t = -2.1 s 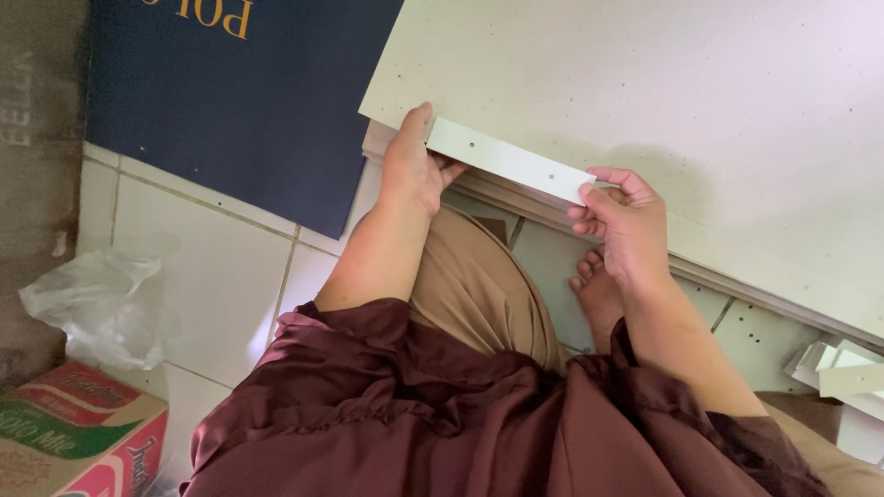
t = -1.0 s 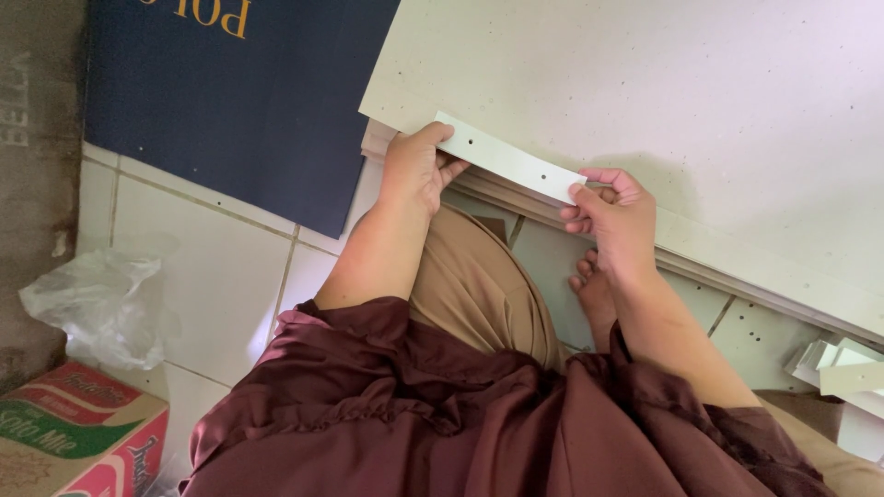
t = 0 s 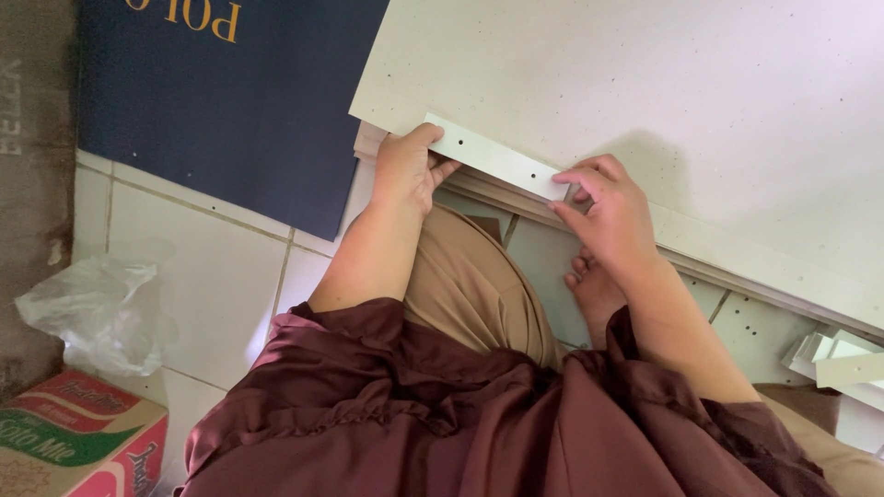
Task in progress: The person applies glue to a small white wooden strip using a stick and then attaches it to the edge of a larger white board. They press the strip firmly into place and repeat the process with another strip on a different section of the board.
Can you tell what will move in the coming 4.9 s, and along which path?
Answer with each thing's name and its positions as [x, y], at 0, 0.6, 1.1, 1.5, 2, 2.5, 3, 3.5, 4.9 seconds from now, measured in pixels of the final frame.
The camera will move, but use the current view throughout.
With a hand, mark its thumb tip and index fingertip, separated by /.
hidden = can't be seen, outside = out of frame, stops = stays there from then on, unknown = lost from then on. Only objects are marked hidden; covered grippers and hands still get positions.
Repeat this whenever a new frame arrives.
white strip with two holes: [497, 159] [515, 139] [492, 152] [494, 160] stops
left hand: [442, 126]/[419, 127] [429, 112]/[422, 119] [417, 104]/[423, 120] [437, 118]/[425, 124] [442, 131]/[423, 126] stops
right hand: [553, 206]/[557, 181] [569, 192]/[579, 163] [548, 195]/[549, 168] [552, 203]/[552, 175] [555, 203]/[554, 174] [554, 200]/[554, 171] [559, 203]/[558, 173] [555, 204]/[556, 173] [556, 208]/[553, 182]

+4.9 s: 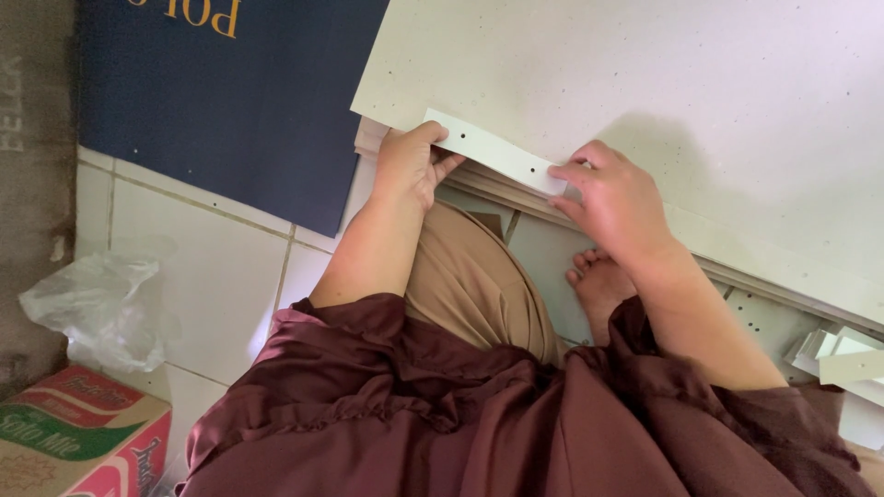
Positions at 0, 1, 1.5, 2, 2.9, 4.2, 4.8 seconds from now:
white strip with two holes: [497, 153] [499, 153] [499, 153] [503, 150] [501, 151] [499, 149] [483, 142]
left hand: [444, 132]/[423, 126] [447, 129]/[425, 121] [445, 130]/[423, 123] [452, 116]/[436, 119] [463, 117]/[438, 130] [454, 107]/[434, 119] [399, 90]/[441, 98]
right hand: [559, 203]/[556, 178] [551, 165]/[536, 177] [543, 167]/[537, 179] [543, 165]/[542, 177] [537, 160]/[534, 173] [489, 152]/[490, 130] [501, 119]/[460, 98]

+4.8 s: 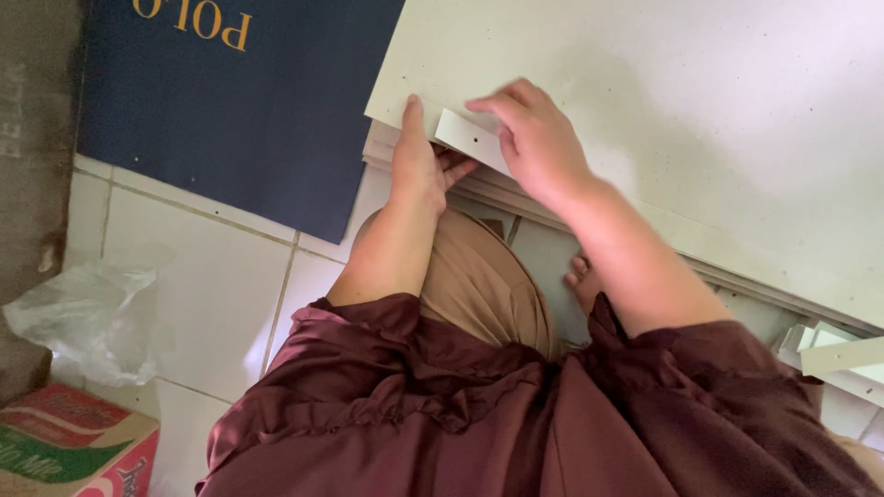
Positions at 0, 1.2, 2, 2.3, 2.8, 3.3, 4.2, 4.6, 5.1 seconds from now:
white strip with two holes: [492, 148] [510, 152] [502, 163] stops
left hand: [413, 99]/[449, 108] [423, 106]/[438, 123] [443, 117]/[433, 128] [442, 117]/[431, 128] [440, 119]/[429, 128] [442, 122]/[430, 130] [449, 125]/[429, 127] stops
right hand: [509, 126]/[471, 107] [573, 194]/[587, 164] [561, 205]/[580, 166] [555, 201]/[572, 176] [551, 199]/[551, 177] [551, 196]/[549, 174] [548, 199]/[548, 180] [548, 197]/[545, 184] [549, 198]/[544, 186]

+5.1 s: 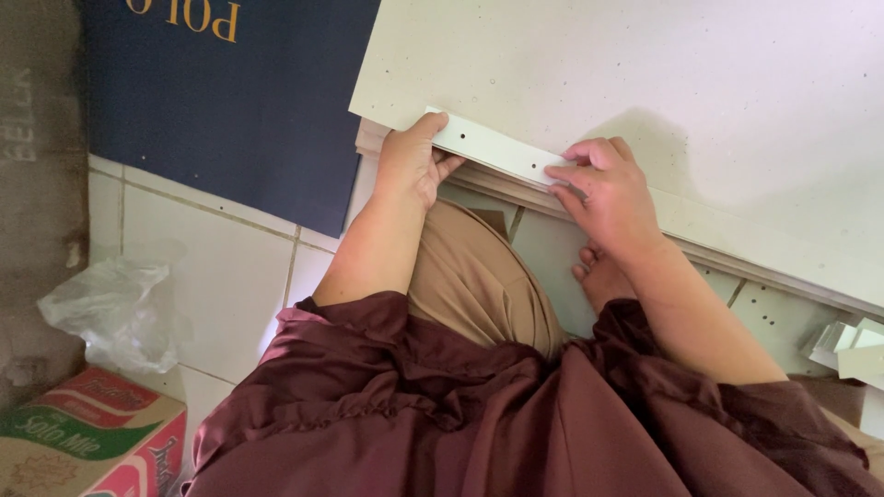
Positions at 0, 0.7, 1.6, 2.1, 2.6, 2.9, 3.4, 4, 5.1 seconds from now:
left hand: [447, 114]/[429, 116] [446, 112]/[427, 115] [461, 125]/[435, 129] [459, 129]/[432, 128] [461, 127]/[441, 131] stops
right hand: [555, 185]/[549, 172] [555, 185]/[551, 171] [552, 184]/[554, 173] [555, 186]/[553, 174] [546, 199]/[532, 221] [563, 163]/[548, 176] [558, 158]/[546, 176] [561, 198]/[568, 200] [569, 160]/[574, 158]

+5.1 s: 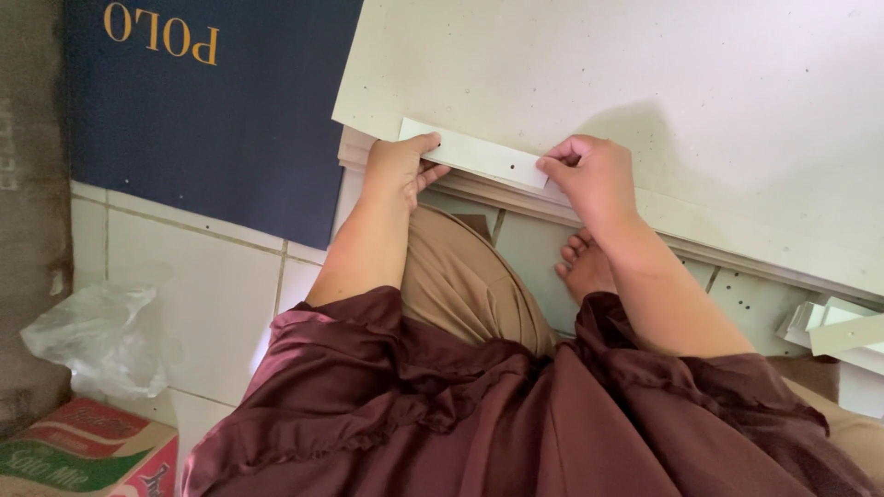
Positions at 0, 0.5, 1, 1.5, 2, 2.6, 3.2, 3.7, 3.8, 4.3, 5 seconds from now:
white strip with two holes: [477, 156] [476, 155] [475, 155] [468, 146] [464, 147] [464, 153] [480, 161] [450, 155] [459, 154] [479, 159] [470, 184]
left hand: [438, 135]/[417, 138] [437, 136]/[410, 139] [439, 132]/[418, 135] [441, 122]/[419, 127] [465, 141]/[452, 157] [455, 142]/[451, 160] [451, 142]/[447, 157] [447, 129]/[426, 139] [440, 130]/[422, 139] [458, 148]/[443, 151] [341, 129]/[352, 118]
right hand: [542, 163]/[546, 160] [539, 168]/[543, 163] [527, 171]/[518, 171] [498, 161]/[507, 164] [493, 163]/[496, 166] [494, 163]/[498, 168] [524, 177]/[527, 185] [475, 153]/[462, 135] [481, 155]/[476, 140] [516, 162]/[515, 151] [658, 262]/[667, 237]

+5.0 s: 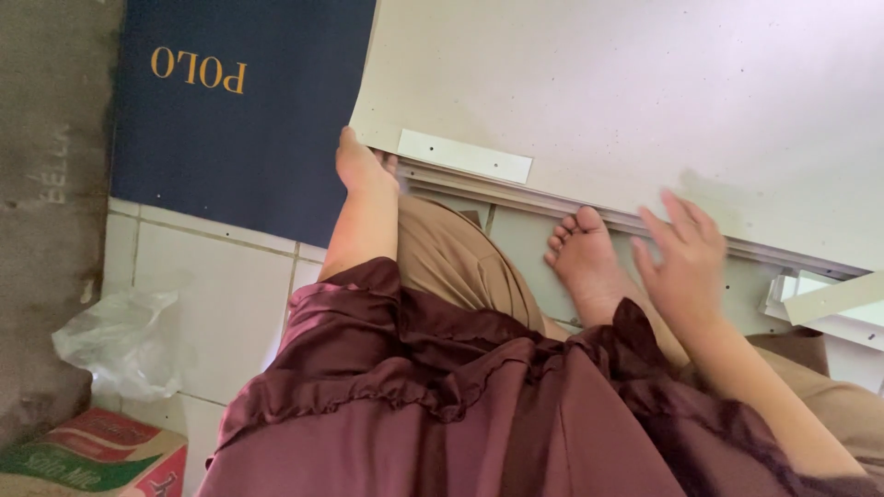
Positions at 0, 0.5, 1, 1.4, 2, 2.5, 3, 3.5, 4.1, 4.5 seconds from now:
beige-backed strip with two holes: [840, 297] [840, 297] [829, 243] [874, 265] outside outside outside [775, 296] [814, 239] [843, 216]
left hand: [347, 133]/[357, 126] [322, 135]/[304, 135] [621, 231]/[636, 219] [739, 281]/[750, 273] outside outside/[881, 335] outside [777, 296]/[752, 292] [782, 270]/[800, 238] [783, 243]/[788, 212]
right hand: [636, 236]/[641, 211] [861, 316]/[867, 290] [826, 288]/[828, 253] [829, 288]/[834, 257] outside outside outside outside outside outside

